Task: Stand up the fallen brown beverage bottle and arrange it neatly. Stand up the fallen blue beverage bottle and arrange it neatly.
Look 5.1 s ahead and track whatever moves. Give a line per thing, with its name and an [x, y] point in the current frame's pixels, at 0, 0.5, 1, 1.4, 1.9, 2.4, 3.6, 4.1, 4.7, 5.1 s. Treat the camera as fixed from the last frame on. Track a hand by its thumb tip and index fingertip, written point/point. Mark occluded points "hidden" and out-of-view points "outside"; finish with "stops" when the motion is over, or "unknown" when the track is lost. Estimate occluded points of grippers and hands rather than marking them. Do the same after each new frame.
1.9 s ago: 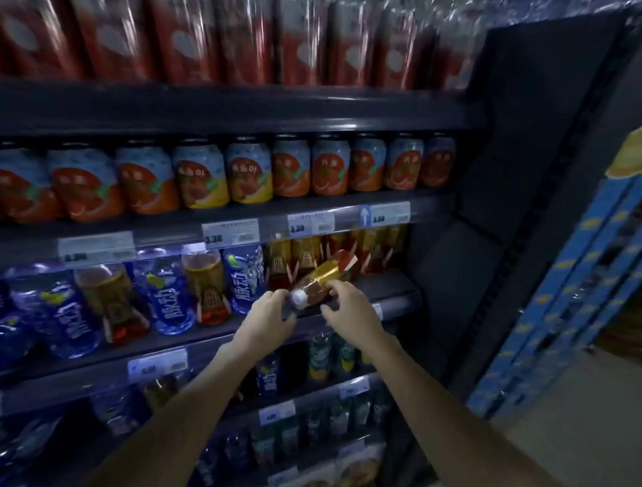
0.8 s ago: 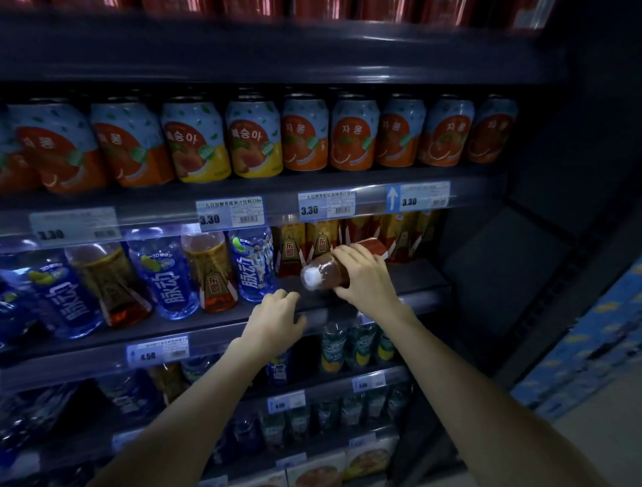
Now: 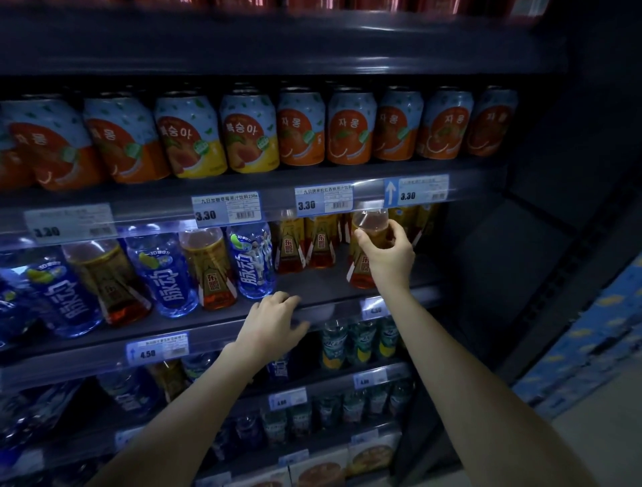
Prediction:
brown beverage bottle with white cap: [368, 246] [366, 242] [358, 237] [358, 236] [357, 235] [355, 233] hidden hidden hidden hidden
left hand: [309, 319]/[299, 294] [315, 322]/[296, 290] [313, 323]/[295, 290] [312, 321]/[296, 292] [312, 314]/[295, 291] [277, 307]/[260, 284] outside outside outside outside
right hand: [359, 230]/[377, 222] [354, 254]/[381, 243] [354, 242]/[374, 233] [353, 249]/[371, 244] [354, 254]/[372, 245] [318, 267]/[338, 255] outside outside outside outside

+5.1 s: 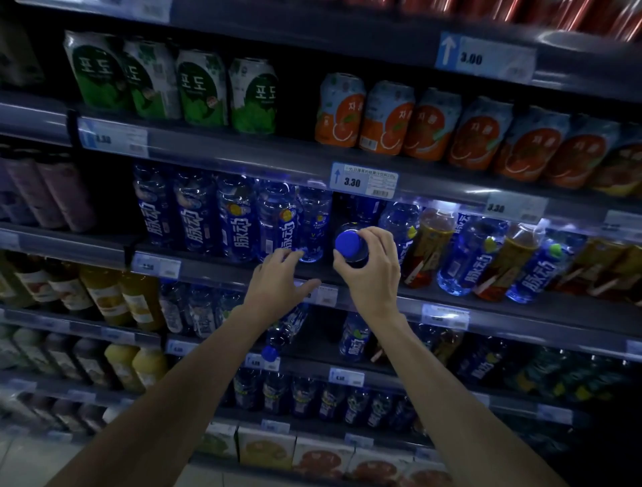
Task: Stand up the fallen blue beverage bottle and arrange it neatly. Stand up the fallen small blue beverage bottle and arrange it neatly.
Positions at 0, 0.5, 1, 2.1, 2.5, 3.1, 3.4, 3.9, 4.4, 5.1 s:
large blue beverage bottle: [353, 244] [362, 232] [357, 230] stops
left hand: [317, 278]/[300, 247] [319, 293]/[303, 262] [316, 294]/[302, 266] [318, 294]/[303, 268] [320, 297]/[303, 268] [318, 295]/[304, 268] [317, 296]/[302, 269] [316, 295]/[303, 268] [297, 308]/[278, 279] [278, 362]/[262, 340]
right hand: [337, 253]/[357, 237] [353, 216]/[369, 211] [345, 213]/[363, 204] [340, 205]/[377, 201] [336, 225]/[377, 208] [336, 262]/[369, 253] [327, 252]/[364, 253] [332, 259]/[363, 255] [337, 294]/[363, 284] [300, 359]/[317, 341]

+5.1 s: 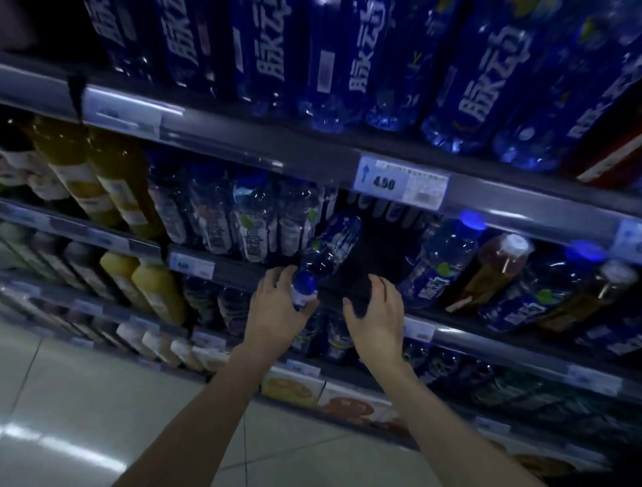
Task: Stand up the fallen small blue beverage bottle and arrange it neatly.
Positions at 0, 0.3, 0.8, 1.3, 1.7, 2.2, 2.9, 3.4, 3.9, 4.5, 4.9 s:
small blue beverage bottle: [327, 253] [328, 252] [332, 255] [334, 243] [347, 221] [337, 226] [350, 229] [374, 243] [373, 252] stops
left hand: [316, 296]/[294, 264] [323, 287]/[298, 261] [320, 283]/[299, 265] [335, 234]/[317, 214] [369, 222]/[338, 192] [352, 246]/[313, 214] [349, 257]/[325, 234] [371, 274]/[348, 245] [372, 296]/[345, 264] [522, 324]/[492, 286] [526, 299]/[495, 269]
right hand: [347, 296]/[372, 275] [351, 314]/[371, 295] [354, 319]/[370, 291] [351, 325]/[372, 291] [350, 323]/[372, 291] [349, 321]/[372, 290] [349, 320]/[372, 291] [352, 323]/[373, 291] [400, 331]/[424, 301] [558, 343]/[580, 323] [571, 327]/[598, 311]

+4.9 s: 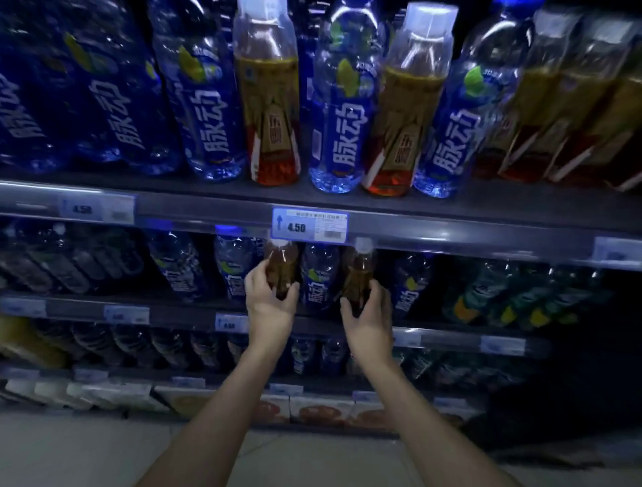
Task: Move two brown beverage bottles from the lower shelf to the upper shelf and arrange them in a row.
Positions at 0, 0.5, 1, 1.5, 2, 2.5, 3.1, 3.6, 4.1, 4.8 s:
brown beverage bottle with white cap: [282, 269] [280, 268] [284, 266] [280, 277] [303, 291] [432, 186] [629, 148] outside [608, 134] [589, 143]
brown beverage bottle with white cap: [358, 277] [359, 271] [359, 273] [359, 287] [390, 294] [573, 205] outside outside outside outside
left hand: [296, 281]/[271, 260] [291, 277]/[268, 256] [297, 277]/[280, 260] [293, 296]/[274, 271] [327, 317]/[303, 287] [476, 213]/[437, 184] outside outside outside/[588, 104] [619, 174]/[552, 151]
right hand: [345, 297]/[373, 278] [339, 284]/[372, 269] [338, 286]/[371, 273] [340, 301]/[370, 283] [365, 319]/[410, 290] [513, 235]/[585, 205] outside outside outside outside

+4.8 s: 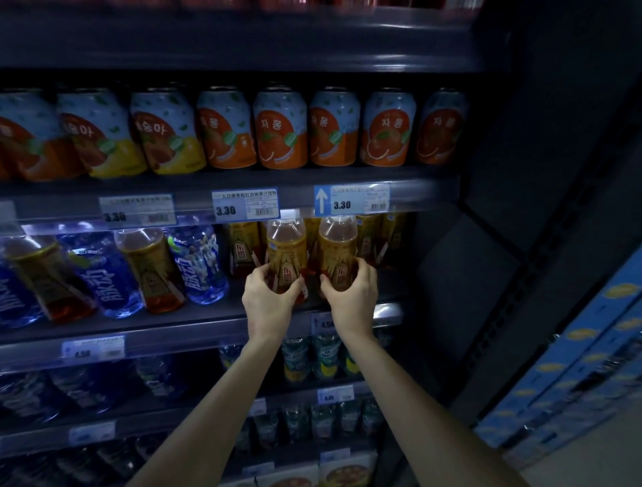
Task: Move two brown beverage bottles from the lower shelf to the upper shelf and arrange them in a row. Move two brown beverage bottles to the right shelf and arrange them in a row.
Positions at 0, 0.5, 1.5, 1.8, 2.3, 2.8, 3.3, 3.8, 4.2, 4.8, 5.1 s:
brown beverage bottle with white cap: [287, 256] [334, 258] [350, 253] stops
brown beverage bottle with white cap: [338, 254] [376, 251] [391, 249] stops
brown beverage bottle with white cap: [48, 277] [48, 277] [48, 277] [48, 277] [48, 277] [46, 276] [55, 275] [69, 276] [56, 276] [54, 279] [51, 280]
brown beverage bottle with white cap: [149, 269] [149, 269] [149, 269] [149, 269] [149, 269] [149, 269] [162, 266] stops
left hand: [301, 276]/[269, 264] [346, 275]/[317, 262] [355, 277]/[321, 257] [307, 287]/[279, 267] [124, 314]/[105, 301] [41, 304]/[13, 291] [57, 293]/[21, 283] [85, 277]/[30, 276] [70, 289]/[21, 282] [71, 294]/[23, 291] [67, 298]/[21, 293]
right hand: [322, 274]/[356, 257] [359, 271]/[391, 257] [375, 271]/[410, 260] [355, 286]/[380, 276] [191, 308]/[215, 294] [121, 297]/[152, 283] [133, 286]/[174, 269] [136, 283]/[177, 268] [136, 287]/[176, 272] [130, 282]/[176, 268] [129, 290]/[174, 272]

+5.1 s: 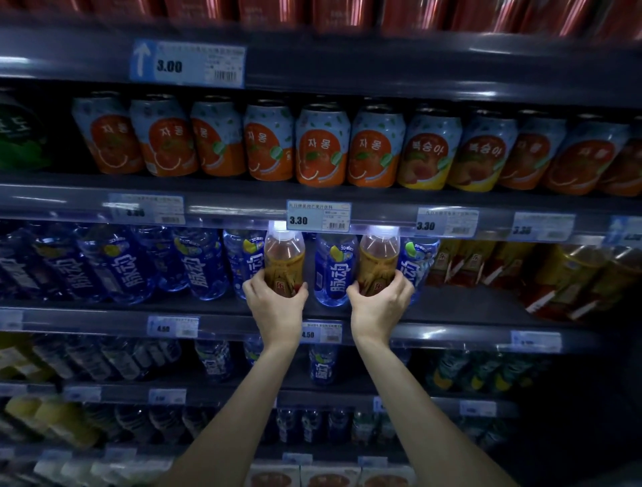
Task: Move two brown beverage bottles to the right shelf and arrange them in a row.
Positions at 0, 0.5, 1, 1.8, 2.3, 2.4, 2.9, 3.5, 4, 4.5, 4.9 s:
brown beverage bottle with white cap: [284, 264] [302, 277] [383, 294] [474, 276] [467, 269] [465, 267] [466, 271] [473, 273] [483, 272] stops
brown beverage bottle with white cap: [378, 264] [401, 279] [465, 301] [523, 272] [516, 269] [517, 268] [516, 271] [517, 273] [523, 272] [523, 273] [529, 272]
left hand: [305, 283]/[267, 273] [320, 308]/[283, 283] [401, 331]/[366, 301] [491, 307]/[454, 282] [489, 286]/[446, 268] [485, 285]/[442, 266] [483, 298]/[441, 276] [490, 299]/[450, 280] [496, 296]/[459, 280] [497, 299]/[457, 279] [463, 302]/[429, 282]
right hand: [353, 283]/[392, 272] [372, 298]/[407, 290] [433, 323]/[471, 315] [501, 294]/[535, 278] [495, 287]/[530, 272] [495, 287]/[531, 274] [495, 295]/[534, 285] [497, 295]/[532, 286] [502, 294]/[537, 287] [502, 295]/[534, 286] [486, 301]/[518, 294]

